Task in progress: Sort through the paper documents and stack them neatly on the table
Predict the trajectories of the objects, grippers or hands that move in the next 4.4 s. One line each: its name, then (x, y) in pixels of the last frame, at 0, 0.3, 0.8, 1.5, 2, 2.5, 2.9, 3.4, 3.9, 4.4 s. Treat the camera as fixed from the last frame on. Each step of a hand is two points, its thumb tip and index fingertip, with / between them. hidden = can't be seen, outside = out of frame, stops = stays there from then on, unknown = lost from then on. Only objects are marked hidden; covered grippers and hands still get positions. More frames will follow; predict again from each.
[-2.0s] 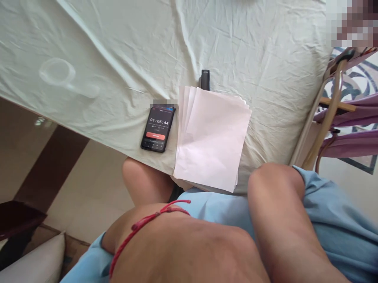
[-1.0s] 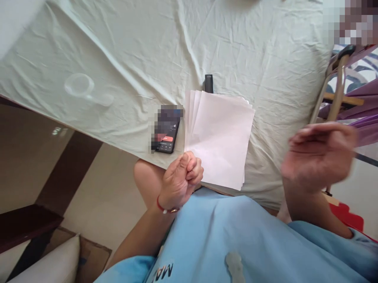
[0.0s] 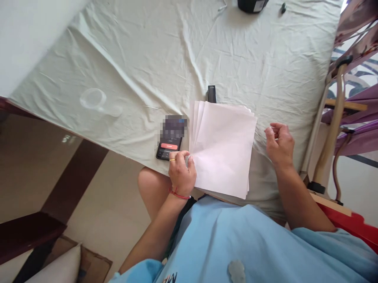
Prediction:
left hand: (190, 156)/(189, 154) (195, 156)/(191, 147) (199, 154)/(191, 147) (196, 157)/(195, 153) (195, 159)/(200, 159) (196, 159)/(204, 156) (196, 159)/(204, 157) (195, 161)/(203, 157) (196, 158)/(194, 155) (199, 158)/(204, 159)
right hand: (267, 128)/(269, 126) (253, 123)/(256, 122) (257, 128)/(260, 127) (272, 134)/(271, 134) (276, 121)/(274, 126) (253, 126)/(255, 119) (249, 129)/(251, 129) (250, 131)/(256, 134) (272, 154)/(268, 157) (258, 131)/(255, 140)

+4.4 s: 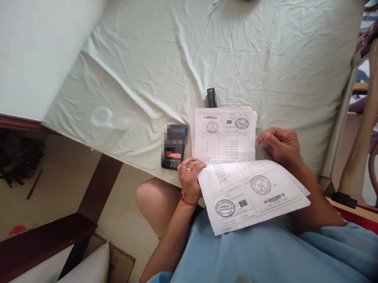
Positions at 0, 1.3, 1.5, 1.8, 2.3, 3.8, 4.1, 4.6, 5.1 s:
right hand: (264, 134)/(262, 143) (252, 131)/(253, 134) (253, 132)/(253, 135) (253, 132)/(253, 132) (258, 143)/(257, 143) (291, 126)/(265, 126) (292, 120)/(258, 122) (252, 135)/(255, 129) (256, 131)/(261, 137)

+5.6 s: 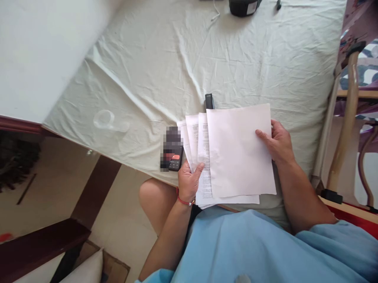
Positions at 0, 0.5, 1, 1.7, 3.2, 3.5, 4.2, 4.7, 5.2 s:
stack of white paper documents: (229, 156) (230, 155) (232, 156) (232, 160) (231, 158) (231, 159) (231, 158) (228, 161) (226, 164)
left hand: (205, 161)/(200, 156) (196, 160)/(192, 154) (204, 161)/(185, 149) (195, 160)/(184, 149) (201, 159)/(200, 167) (199, 159)/(201, 166) (198, 159)/(200, 166) stops
right hand: (254, 130)/(261, 119) (258, 130)/(260, 125) (256, 130)/(260, 123) (257, 132)/(265, 132) (254, 131)/(257, 123) (257, 129)/(259, 127) (252, 134)/(252, 137) (254, 130)/(257, 134) (247, 135)/(252, 141)

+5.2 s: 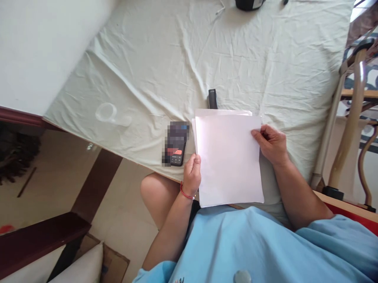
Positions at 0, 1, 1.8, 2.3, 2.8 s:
stack of white paper documents: (229, 160) (232, 159) (227, 156) (224, 155) (224, 150)
left hand: (199, 154)/(201, 163) (206, 157)/(206, 163) (201, 149)/(196, 144) (199, 139)/(192, 133) (199, 142)/(196, 140)

